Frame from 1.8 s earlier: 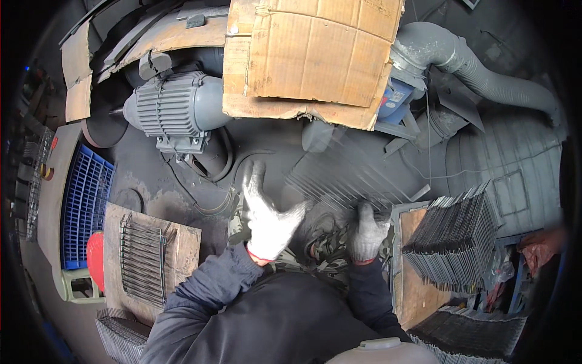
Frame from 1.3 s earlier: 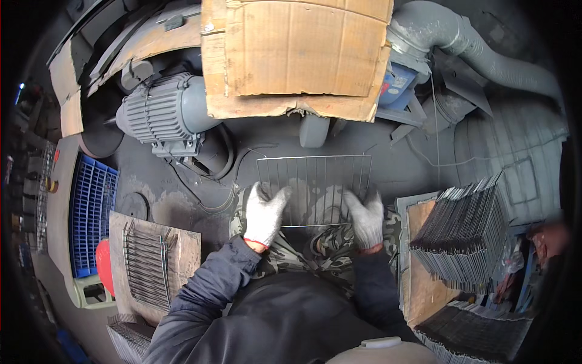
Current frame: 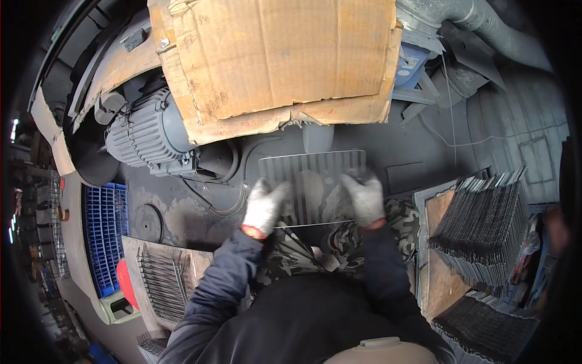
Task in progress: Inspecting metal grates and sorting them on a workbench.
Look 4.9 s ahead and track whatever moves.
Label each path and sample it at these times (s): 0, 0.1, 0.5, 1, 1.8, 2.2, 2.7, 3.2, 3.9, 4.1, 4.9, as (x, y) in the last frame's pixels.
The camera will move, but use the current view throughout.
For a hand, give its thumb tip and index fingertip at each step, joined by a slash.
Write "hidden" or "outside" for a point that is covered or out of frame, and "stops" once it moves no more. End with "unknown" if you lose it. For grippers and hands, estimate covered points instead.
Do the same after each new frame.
metal wire grate: (314, 189) (291, 191) (327, 188) (340, 190) (267, 192) (283, 228) (301, 230) (322, 187) (295, 183) (318, 197) (541, 228)
left hand: (287, 184)/(282, 185) (271, 184)/(266, 186) (299, 183)/(294, 183) (312, 183)/(306, 183) (228, 185)/(233, 189) (252, 236)/(251, 223) (261, 235)/(256, 222) (292, 194)/(285, 188) (271, 183)/(268, 178) (286, 199)/(283, 196) (226, 229)/(228, 224)
right hand: (342, 177)/(342, 172) (323, 180)/(324, 176) (353, 176)/(353, 176) (372, 175)/(369, 170) (302, 171)/(294, 174) (317, 216)/(315, 203) (339, 230)/(344, 216) (356, 180)/(360, 170) (322, 166)/(324, 163) (350, 181)/(353, 174) (534, 262)/(541, 257)

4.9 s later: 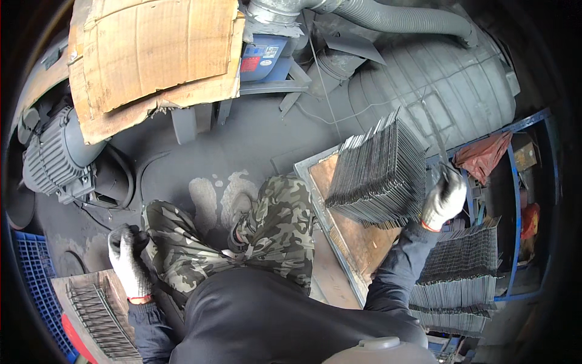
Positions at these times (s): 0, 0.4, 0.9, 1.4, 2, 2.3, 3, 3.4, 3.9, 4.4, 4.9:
metal wire grate: (436, 146) (417, 152) hidden hidden hidden hidden hidden hidden hidden hidden hidden
metal wire grate: hidden hidden hidden hidden (136, 252) (196, 193) (188, 182) (194, 181) (215, 175) (227, 172) (219, 173)
left hand: (125, 231)/(127, 228) (76, 279)/(72, 274) (77, 318)/(71, 317) (73, 324)/(69, 319) (105, 245)/(102, 225) (161, 191)/(146, 180) (163, 175)/(160, 179) (166, 178)/(164, 181) (185, 171)/(182, 175) (197, 166)/(192, 171) (192, 170)/(188, 173)
right hand: (446, 177)/(451, 168) (423, 180)/(426, 165) (408, 186)/(414, 174) (362, 221)/(371, 200) (154, 238)/(153, 198) (227, 169)/(228, 164) (215, 156)/(218, 153) (219, 157)/(221, 162) (239, 153)/(238, 154) (251, 151)/(252, 146) (245, 150)/(245, 147)

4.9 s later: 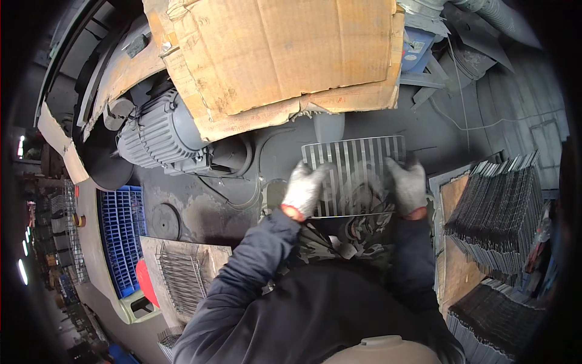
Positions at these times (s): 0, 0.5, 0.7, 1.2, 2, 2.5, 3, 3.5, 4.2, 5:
metal wire grate: (355, 177) (313, 180) (353, 176) (317, 179) (336, 171) (286, 185) (289, 205) (304, 202) (333, 167) (298, 180)
left hand: (326, 168)/(319, 167) (286, 173)/(282, 172) (323, 165)/(317, 165) (288, 173)/(286, 172) (301, 163)/(306, 163) (255, 177)/(258, 178) (258, 212)/(253, 204) (270, 206)/(265, 200) (308, 161)/(300, 164) (271, 170)/(267, 168)
right hand: (387, 159)/(387, 154) (345, 165)/(346, 156) (385, 162)/(384, 155) (348, 165)/(349, 159) (374, 156)/(372, 156) (321, 163)/(319, 163) (331, 200)/(329, 188) (341, 195)/(342, 183) (358, 154)/(362, 150) (324, 160)/(327, 156)

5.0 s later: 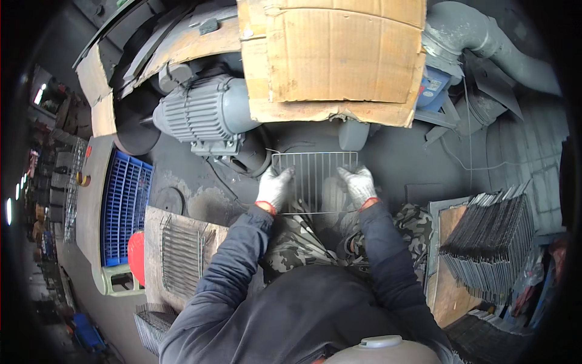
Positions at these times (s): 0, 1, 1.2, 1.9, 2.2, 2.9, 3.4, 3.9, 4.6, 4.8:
metal wire grate: (315, 183) (366, 177) (358, 174) (357, 181) (348, 183) (327, 185) (344, 183) (366, 184) (353, 185) (319, 188)
left hand: (293, 168)/(290, 167) (317, 181)/(294, 164) (326, 188)/(320, 179) (333, 177)/(326, 176) (324, 175)/(319, 175) (305, 175)/(301, 177) (320, 174)/(313, 174) (342, 172)/(336, 175) (326, 175)/(322, 176) (297, 179)/(295, 178)
right hand: (341, 170)/(344, 168) (385, 196)/(385, 188) (379, 197)/(377, 189) (384, 181)/(386, 177) (372, 178)/(374, 175) (358, 173)/(358, 180) (371, 177)/(371, 175) (394, 176)/(393, 176) (379, 176)/(381, 176) (346, 174)/(347, 175)

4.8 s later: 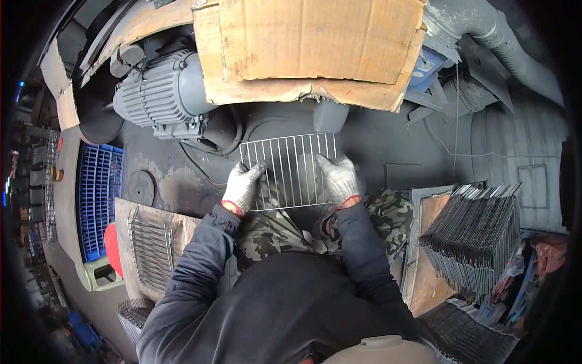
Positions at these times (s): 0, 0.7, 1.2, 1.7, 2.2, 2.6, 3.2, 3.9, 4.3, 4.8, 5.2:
metal wire grate: (290, 172) (296, 166) (337, 165) (266, 198) (306, 202) (295, 205) (299, 203) (300, 202) (309, 183) (329, 167) (319, 167)
left hand: (266, 163)/(264, 161) (265, 156)/(269, 156) (305, 151)/(310, 156) (236, 204)/(234, 196) (267, 207)/(267, 195) (259, 207)/(259, 200) (267, 201)/(267, 194) (270, 203)/(268, 194) (277, 188)/(276, 184) (302, 162)/(301, 161) (289, 159)/(288, 160)
right hand: (320, 156)/(322, 157) (332, 159)/(331, 163) (380, 156)/(373, 157) (306, 187)/(302, 177) (342, 204)/(347, 192) (331, 204)/(333, 193) (336, 194)/(337, 190) (337, 192)/(335, 186) (346, 177)/(344, 171) (365, 170)/(364, 164) (363, 156)/(359, 160)

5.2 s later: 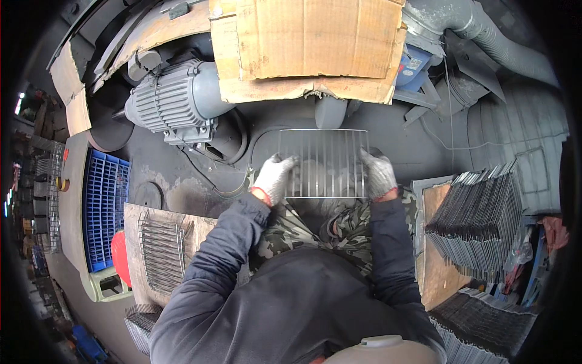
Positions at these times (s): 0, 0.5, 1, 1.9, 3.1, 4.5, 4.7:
metal wire grate: (324, 164) (347, 169) (324, 180) (319, 170) (327, 183) (335, 159) (335, 162)
left hand: (295, 158)/(294, 159) (322, 161)/(320, 159) (308, 181)/(298, 175) (295, 179)/(293, 177) (292, 184)/(289, 174) (311, 148)/(305, 148) (310, 150)/(306, 147)
right hand: (363, 151)/(360, 156) (376, 168)/(377, 164) (341, 175)/(360, 151) (373, 171)/(379, 168) (357, 187)/(360, 177) (363, 148)/(364, 147) (359, 145)/(360, 146)

